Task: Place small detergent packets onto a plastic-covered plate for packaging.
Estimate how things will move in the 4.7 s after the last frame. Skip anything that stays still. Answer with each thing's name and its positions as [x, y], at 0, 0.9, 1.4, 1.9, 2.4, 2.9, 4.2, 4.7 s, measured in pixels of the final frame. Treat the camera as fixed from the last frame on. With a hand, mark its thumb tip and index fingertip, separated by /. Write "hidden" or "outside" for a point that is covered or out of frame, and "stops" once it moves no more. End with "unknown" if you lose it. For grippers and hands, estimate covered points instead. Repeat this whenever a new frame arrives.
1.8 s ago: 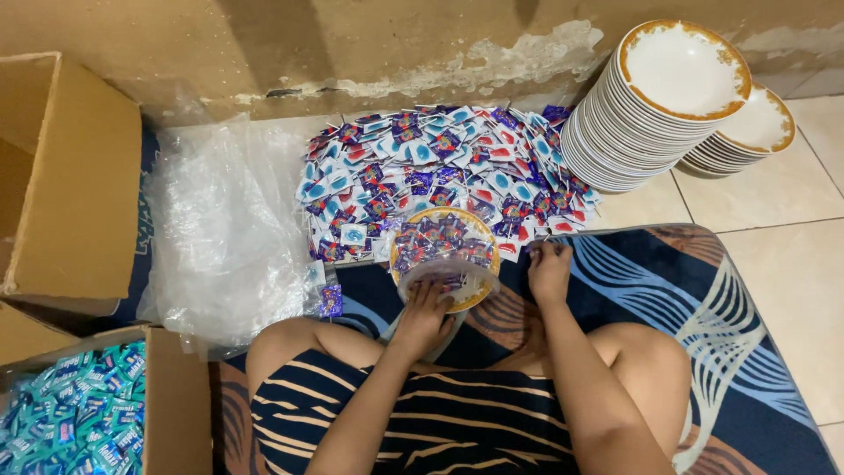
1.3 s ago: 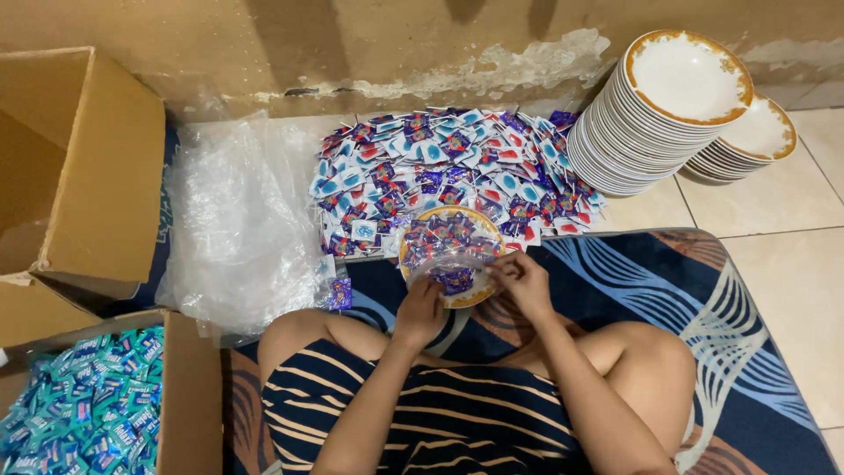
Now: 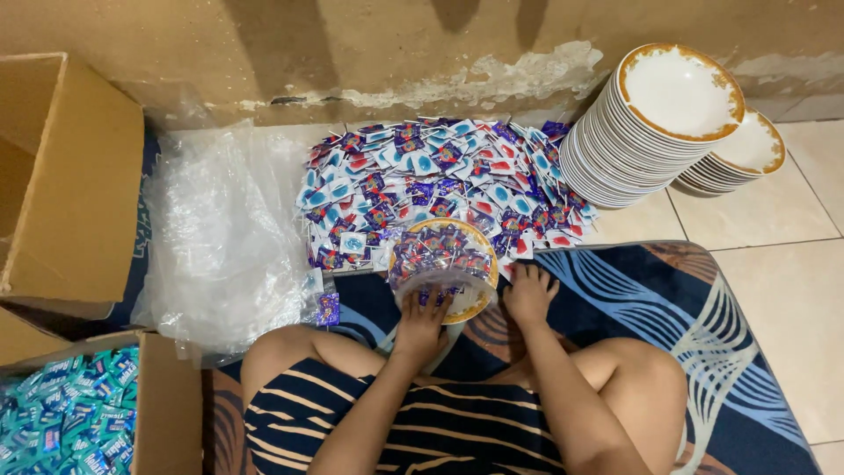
purple, red and white detergent packet: [508, 263] [465, 291] hidden hidden hidden hidden hidden hidden
purple, red and white detergent packet: [522, 247] [522, 247] [522, 247] [524, 254] [508, 271] [460, 291] hidden hidden
left hand: [445, 335]/[451, 294] [439, 317]/[447, 302] [465, 336]/[470, 305] [452, 332]/[456, 303] [441, 317]/[445, 304] [451, 327]/[460, 307] [433, 309]/[429, 304] [450, 324]/[456, 302]
right hand: [511, 289]/[514, 268] [476, 305]/[477, 286] [511, 269]/[516, 252] [505, 282]/[511, 260] [517, 268]/[519, 269] [492, 296]/[481, 284] [507, 279]/[500, 280] [477, 298]/[470, 297]

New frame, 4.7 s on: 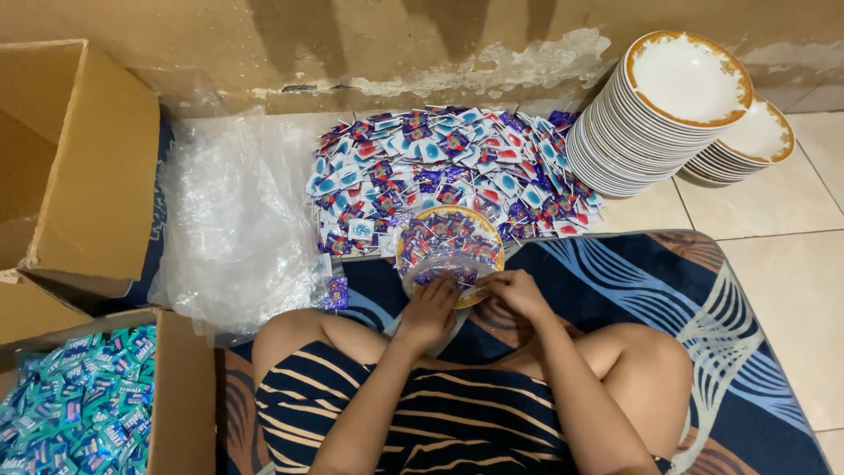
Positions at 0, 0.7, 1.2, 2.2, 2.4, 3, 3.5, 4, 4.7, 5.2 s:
purple detergent packet: hidden [520, 233] [525, 237] [468, 274] hidden hidden hidden hidden hidden hidden
purple detergent packet: hidden hidden hidden [522, 228] [522, 228] [524, 228] [493, 255] [458, 279] hidden hidden
left hand: [456, 310]/[462, 288] [446, 314]/[455, 290] [460, 310]/[454, 285] [461, 321]/[460, 290] [463, 320]/[465, 286] [469, 314]/[469, 280] [455, 300]/[456, 288] [439, 297]/[445, 285] [451, 304]/[447, 277] [452, 301]/[451, 284]
right hand: [483, 283]/[476, 283] [510, 264]/[514, 251] [549, 245]/[552, 245] [495, 266]/[498, 267] [516, 251]/[518, 254] [511, 247]/[519, 225] [508, 261]/[506, 252] [472, 299]/[471, 291] [463, 298]/[465, 280] [478, 290]/[465, 273]

